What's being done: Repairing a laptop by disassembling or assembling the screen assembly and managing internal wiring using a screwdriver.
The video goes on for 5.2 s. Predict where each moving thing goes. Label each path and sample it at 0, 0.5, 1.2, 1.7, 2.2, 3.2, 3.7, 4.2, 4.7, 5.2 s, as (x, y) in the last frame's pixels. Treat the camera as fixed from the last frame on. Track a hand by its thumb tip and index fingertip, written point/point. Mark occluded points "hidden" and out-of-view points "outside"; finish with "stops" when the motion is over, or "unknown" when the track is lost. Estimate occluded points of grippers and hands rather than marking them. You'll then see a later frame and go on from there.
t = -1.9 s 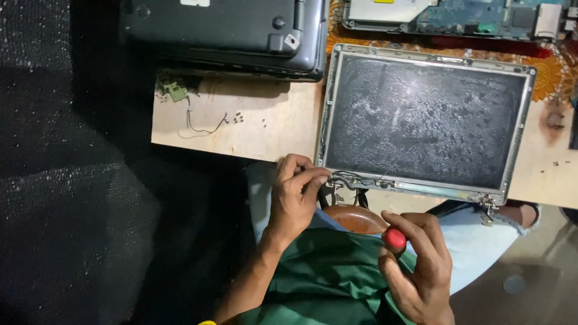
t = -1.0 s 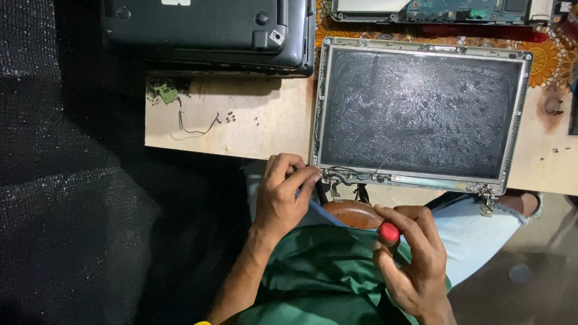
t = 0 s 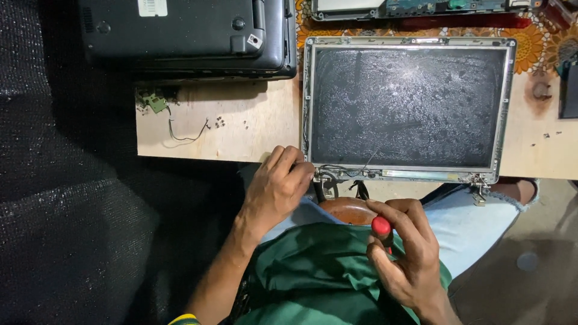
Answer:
red-shafted screwdriver: (381, 228) (387, 231) (369, 213) (355, 209) stops
left hand: (310, 172)/(309, 170) (307, 172)/(305, 169) (305, 171)/(292, 187) stops
right hand: (374, 241)/(372, 204) (379, 237)/(375, 204) (372, 234)/(409, 210) (358, 229)/(385, 205) (358, 233)/(388, 208) (359, 230)/(384, 208) (359, 232)/(384, 207) stops

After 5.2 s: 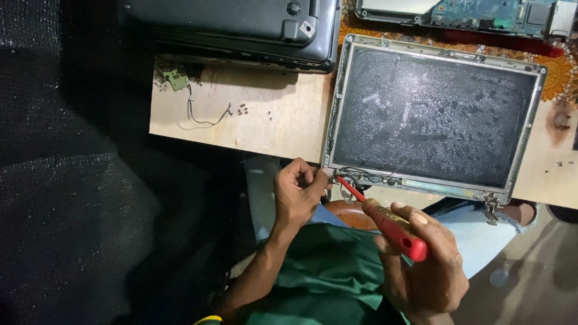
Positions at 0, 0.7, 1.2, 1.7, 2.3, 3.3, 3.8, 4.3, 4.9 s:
red-shafted screwdriver: (383, 218) (382, 218) (382, 220) (381, 218) (382, 220) (437, 260) (518, 190) (571, 143) hidden
right hand: (384, 242)/(416, 220) (383, 242)/(414, 220) (381, 244)/(415, 221) (383, 241)/(414, 218) (383, 241)/(414, 220) (450, 284)/(505, 261) outside outside outside

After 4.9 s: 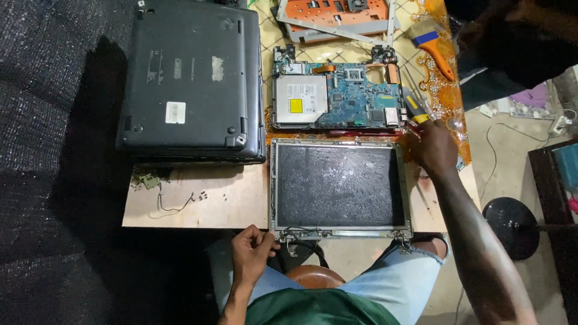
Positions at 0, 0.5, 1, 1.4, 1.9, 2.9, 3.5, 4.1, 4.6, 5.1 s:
red-shafted screwdriver: hidden hidden hidden hidden hidden (450, 196) (462, 201) hidden hidden hidden
long metal screwdriver with translucent red handle: hidden hidden hidden hidden hidden (411, 133) (420, 136) (446, 165) (462, 192) (485, 252)
laptop base with exposed blue motherboard: (338, 94) (338, 94) (338, 94) (338, 94) (336, 101) (332, 104) (337, 99) (331, 98) (337, 100) (340, 93)
left hand: (272, 233)/(258, 248) (273, 232)/(260, 248) (273, 232)/(260, 248) (284, 219)/(262, 239) (368, 137)/(388, 94) (367, 134)/(395, 92) (374, 130)/(403, 79) (373, 125)/(398, 71) (382, 132)/(409, 76) (394, 126)/(403, 76)
right hand: (408, 134)/(414, 129) (415, 133)/(423, 127) (412, 149)/(416, 132) (409, 143)/(416, 136) (412, 149)/(415, 139) (415, 149)/(415, 143) (420, 152)/(421, 147) (454, 196)/(455, 188) (470, 241)/(476, 231) (499, 295)/(497, 277)

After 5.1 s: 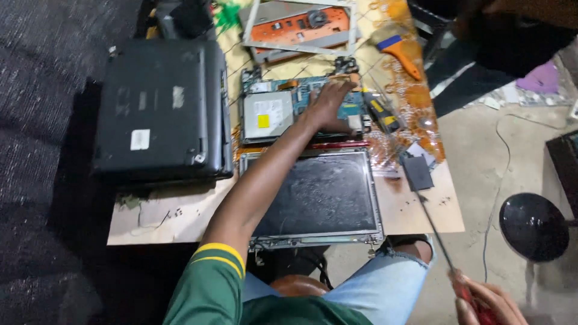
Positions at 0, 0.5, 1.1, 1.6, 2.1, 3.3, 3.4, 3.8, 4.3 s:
red-shafted screwdriver: hidden hidden hidden (354, 278) (352, 277) (345, 293) (346, 294) (343, 292) (381, 288)
long metal screwdriver with translucent red handle: (445, 253) (311, 256) (264, 259) (271, 254) (268, 254) (261, 249) (259, 250) (255, 251) (331, 218)
left hand: (353, 134)/(356, 86) (257, 207)/(265, 192) (210, 242)/(211, 235) (212, 244)/(216, 244) (208, 246)/(213, 247) (229, 251)/(226, 236) (229, 250)/(227, 239) (225, 250)/(228, 246) (224, 249)/(229, 243)
right hand: (460, 297)/(460, 278) (348, 305)/(341, 289) (316, 286)/(310, 278) (327, 265)/(323, 260) (329, 262)/(327, 257) (326, 272)/(332, 275) (327, 276)/(332, 278) (319, 274)/(327, 277) (376, 261)/(388, 258)

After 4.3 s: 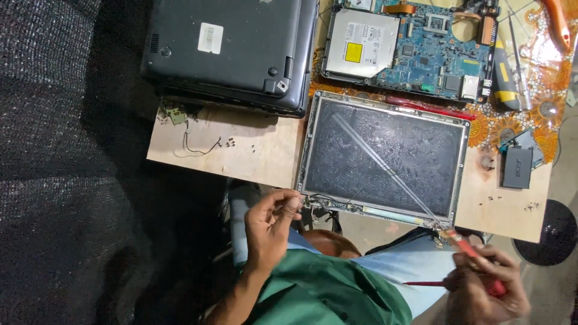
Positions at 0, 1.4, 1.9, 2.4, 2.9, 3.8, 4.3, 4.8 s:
red-shafted screwdriver: (456, 285) (464, 265) (468, 272) (494, 315) (439, 324) (368, 306) (379, 308) outside
long metal screwdriver with translucent red handle: (411, 194) (424, 171) (429, 176) (408, 224) (363, 248) (341, 276) (350, 281) (347, 283)
right hand: (456, 255)/(475, 258) (461, 225)/(483, 220) (464, 233)/(484, 229) (480, 288)/(500, 290) (425, 306)/(438, 298) (338, 291)/(344, 292) (353, 286)/(349, 293) outside

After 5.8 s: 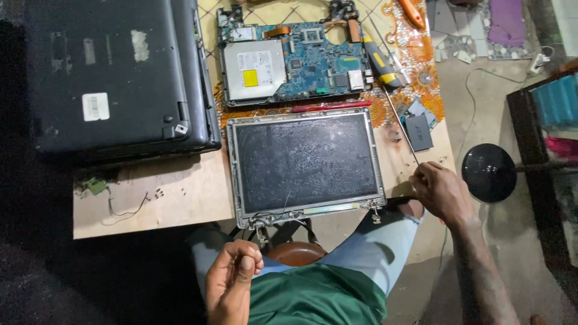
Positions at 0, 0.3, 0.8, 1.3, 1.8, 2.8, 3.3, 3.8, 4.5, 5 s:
red-shafted screwdriver: hidden hidden (462, 106) hidden hidden hidden (329, 292) (374, 261) (434, 221) (362, 247)
long metal screwdriver with translucent red handle: (410, 146) (447, 121) (410, 53) (413, 49) (404, 49) stops
left hand: (247, 257)/(255, 257) (249, 252)/(256, 252) (213, 255)/(227, 250) (266, 264)/(267, 260) (295, 249)/(299, 250) (301, 286)/(303, 285) (307, 281)/(309, 282) (296, 268)/(301, 272) (298, 264)/(304, 267) (311, 264)/(314, 268)
right hand: (413, 177)/(420, 182) (443, 146)/(447, 151) (408, 64)/(413, 74) (420, 48)/(419, 62) (303, 258)/(307, 258) (304, 293)/(304, 293) (309, 286)/(314, 291) (404, 196)/(407, 196) (441, 178)/(438, 185) (387, 223)/(393, 216)

